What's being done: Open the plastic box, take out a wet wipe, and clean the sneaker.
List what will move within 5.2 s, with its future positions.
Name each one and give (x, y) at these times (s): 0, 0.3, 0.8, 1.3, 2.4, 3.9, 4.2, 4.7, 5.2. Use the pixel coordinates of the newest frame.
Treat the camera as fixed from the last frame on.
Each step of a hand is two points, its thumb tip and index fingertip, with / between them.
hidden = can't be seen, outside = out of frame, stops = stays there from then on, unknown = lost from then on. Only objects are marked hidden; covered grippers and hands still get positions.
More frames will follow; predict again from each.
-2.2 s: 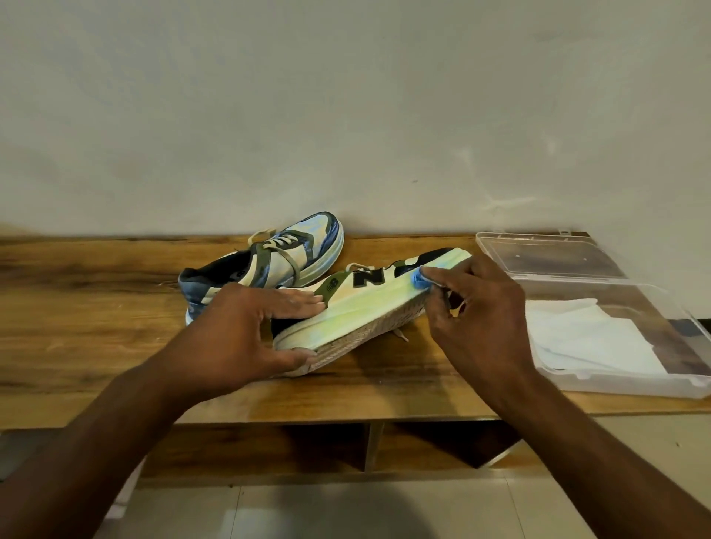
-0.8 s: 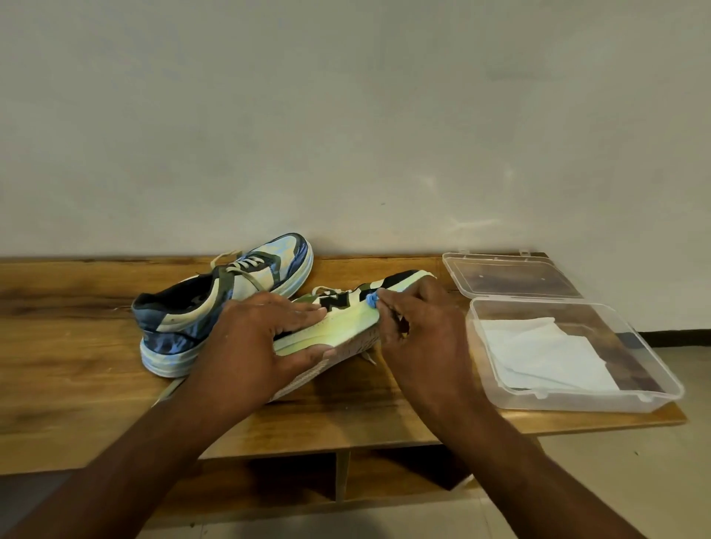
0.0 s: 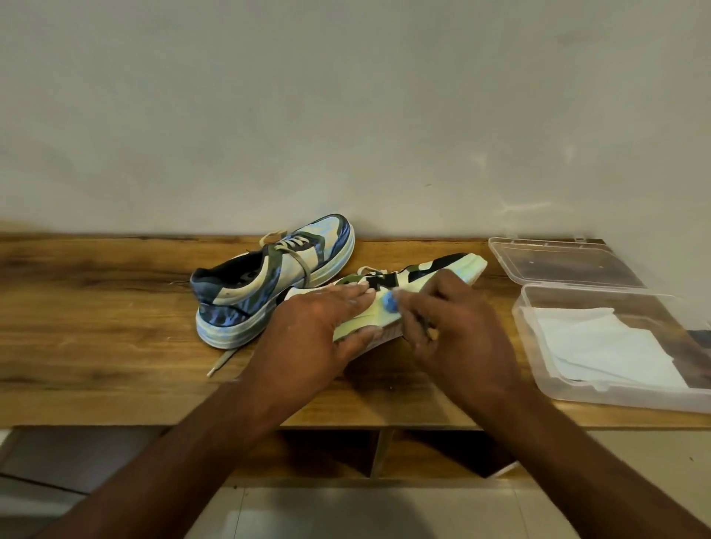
green, cream and black sneaker: (375, 302) (374, 307) (370, 309) (374, 308) (369, 316) (363, 318) stops
crumpled blue wet wipe: (390, 301) (407, 293) (438, 285) (435, 292) (428, 299) (439, 313) (449, 305) (455, 304) (471, 298)
left hand: (379, 329)/(376, 287) (372, 340)/(373, 294) (357, 343)/(360, 296) (404, 325)/(397, 279) (392, 350)/(396, 296) (433, 341)/(408, 279) (430, 340)/(409, 285) stops
right hand: (401, 312)/(396, 286) (415, 307)/(416, 278) (448, 295)/(448, 272) (445, 297)/(443, 273) (435, 308)/(430, 287) (452, 334)/(447, 301) (458, 329)/(458, 294) (466, 328)/(462, 293) (481, 314)/(477, 284)

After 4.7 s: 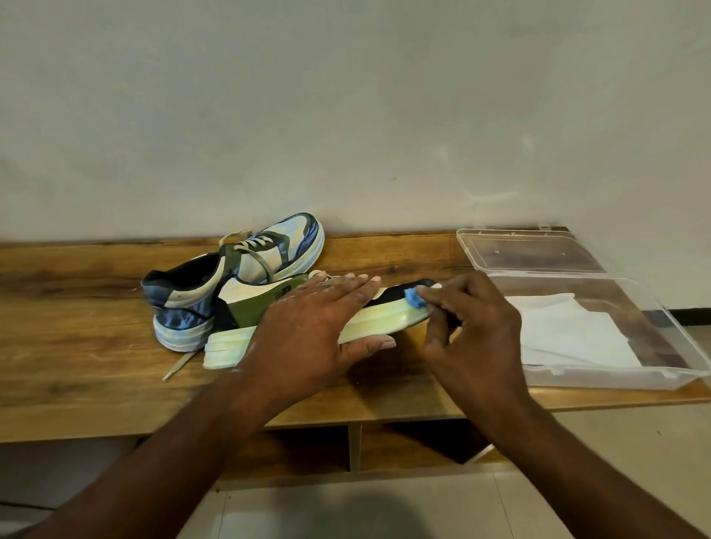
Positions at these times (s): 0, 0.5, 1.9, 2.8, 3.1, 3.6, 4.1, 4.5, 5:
green, cream and black sneaker: (322, 316) (322, 316) (326, 316) (354, 324) (380, 313) (388, 304) (383, 293) (397, 299) (402, 296)
crumpled blue wet wipe: (413, 297) (431, 290) (440, 288) (463, 327) (474, 377) (440, 376) (430, 371) (441, 372) (414, 358)
left hand: (390, 333)/(375, 279) (390, 334)/(375, 281) (391, 345)/(380, 287) (381, 378)/(406, 325) (366, 367)/(421, 330) (398, 403)/(417, 328) (398, 399)/(416, 328) (406, 392)/(406, 340) (387, 399)/(376, 311)
right hand: (426, 320)/(420, 285) (440, 305)/(435, 275) (457, 297)/(442, 271) (478, 334)/(461, 321) (471, 373)/(473, 373) (437, 386)/(439, 358) (434, 379)/(438, 367) (441, 379)/(441, 364) (417, 349)/(418, 343)

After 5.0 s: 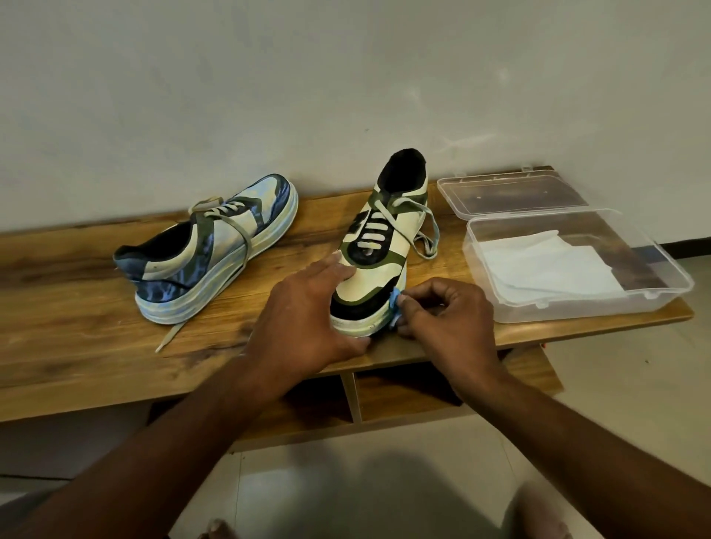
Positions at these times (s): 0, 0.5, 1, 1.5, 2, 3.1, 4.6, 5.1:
green, cream and black sneaker: (380, 244) (359, 224) (359, 222) (354, 219) (351, 224) stops
crumpled blue wet wipe: (397, 304) (343, 292) (320, 298) (322, 286) (326, 278) (332, 253) (390, 209) (396, 211)
left hand: (373, 345)/(355, 263) (353, 311)/(332, 253) (339, 311)/(320, 255) (333, 303)/(320, 257) (330, 319)/(319, 269) (319, 264)/(309, 233) (318, 264)/(320, 236) (315, 260)/(318, 234)
right hand: (399, 296)/(400, 289) (358, 304)/(346, 285) (336, 307)/(320, 286) (343, 295)/(323, 274) (345, 286)/(330, 265) (344, 259)/(336, 234) (395, 215)/(394, 199) (404, 220)/(401, 204)

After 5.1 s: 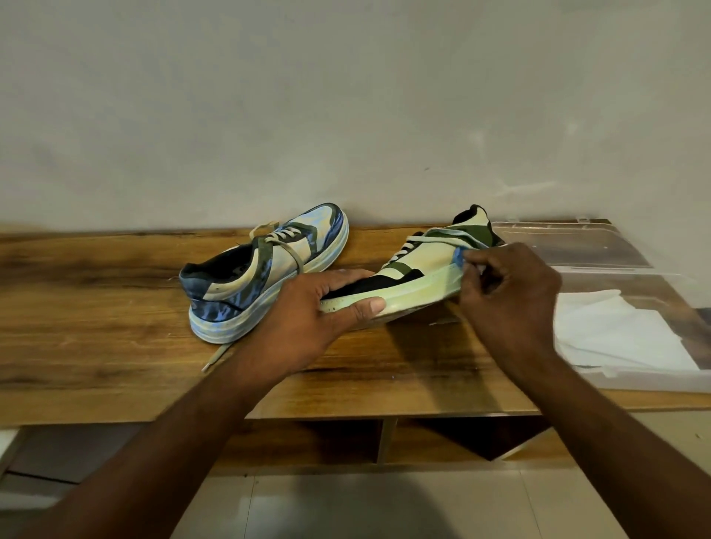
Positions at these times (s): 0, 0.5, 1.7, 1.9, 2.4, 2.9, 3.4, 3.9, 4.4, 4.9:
green, cream and black sneaker: (422, 271) (425, 271) (409, 277) (407, 276) (405, 271) (403, 279) (394, 280) stops
crumpled blue wet wipe: (459, 257) (469, 255) (461, 265) (468, 258) (414, 274) (487, 260) (483, 268) (468, 272) stops
left hand: (379, 302)/(380, 274) (381, 309)/(386, 276) (354, 316)/(360, 278) (353, 308)/(359, 275) (416, 286)/(404, 248) (399, 300)/(397, 274) (390, 301)/(389, 275) (391, 305)/(392, 278) (389, 308)/(392, 281) (390, 312)/(391, 281)
right hand: (467, 267)/(465, 251) (481, 261)/(480, 242) (476, 272)/(471, 253) (479, 265)/(477, 247) (426, 290)/(418, 266) (501, 266)/(498, 245) (495, 279)/(489, 261) (476, 290)/(470, 270) (471, 282)/(468, 262) (479, 275)/(471, 262)

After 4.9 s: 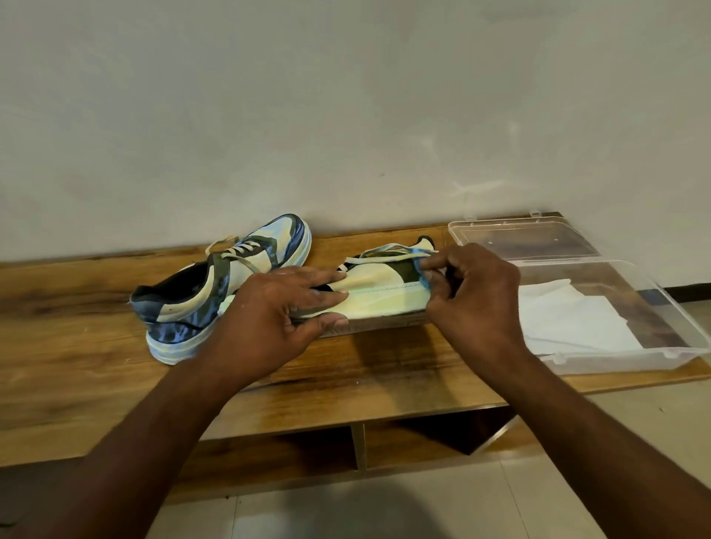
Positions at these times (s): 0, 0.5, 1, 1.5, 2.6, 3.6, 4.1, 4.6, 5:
green, cream and black sneaker: (347, 291) (348, 291) (349, 292) (360, 292) (402, 282) (408, 281) (404, 280) (402, 282) (372, 294)
crumpled blue wet wipe: (423, 270) (427, 272) (438, 280) hidden (473, 340) (507, 335) (458, 350) (478, 346) (456, 350)
left hand: (344, 320)/(345, 288) (346, 318)/(345, 289) (343, 324)/(347, 290) (341, 319)/(351, 269) (438, 330)/(387, 254) (423, 354)/(416, 326) (421, 367)/(415, 349) (398, 339)/(365, 350) (326, 335)/(321, 313)
right hand: (431, 276)/(421, 264) (437, 275)/(426, 264) (439, 272)/(430, 262) (446, 286)/(453, 284) (467, 357)/(466, 328) (488, 350)/(510, 316) (442, 361)/(458, 325) (465, 361)/(476, 331) (456, 360)/(453, 339)

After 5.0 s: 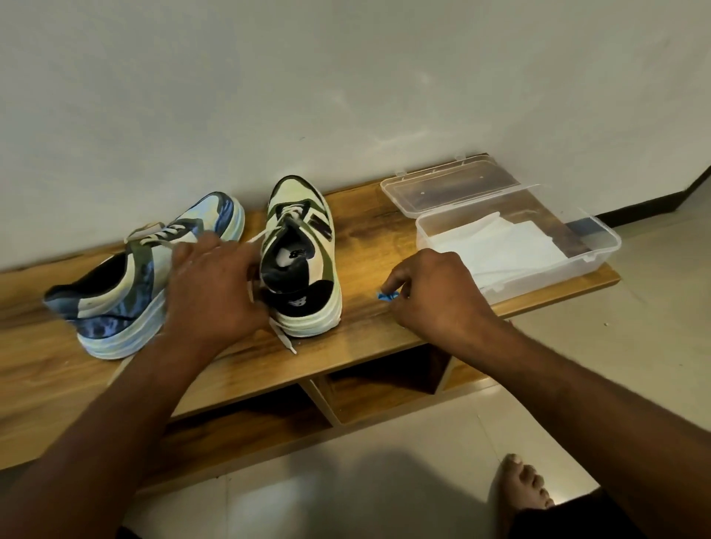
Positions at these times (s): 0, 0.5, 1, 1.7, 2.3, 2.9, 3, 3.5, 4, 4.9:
green, cream and black sneaker: (300, 256) (316, 252) (314, 254) (317, 240) (313, 229) (304, 226) (304, 229) (296, 226) (287, 239) (287, 271)
crumpled blue wet wipe: (388, 296) (369, 303) (368, 306) (362, 270) (327, 265) (307, 266) (341, 239) (316, 249) (289, 258) (326, 272)
left hand: (260, 303)/(251, 283) (299, 344)/(285, 256) (332, 307)/(284, 279) (349, 242)/(309, 242) (327, 214)/(301, 231) (315, 209)/(292, 229) (314, 214)/(289, 231) (304, 224)/(280, 239) (288, 238)/(269, 241) (241, 323)/(246, 283)
right hand: (388, 305)/(384, 286) (372, 298)/(362, 280) (368, 301)/(367, 276) (363, 280)/(365, 248) (346, 275)/(341, 255) (327, 276)/(321, 256) (353, 246)/(347, 225) (293, 294)/(284, 276) (301, 274)/(289, 253) (333, 268)/(329, 249)

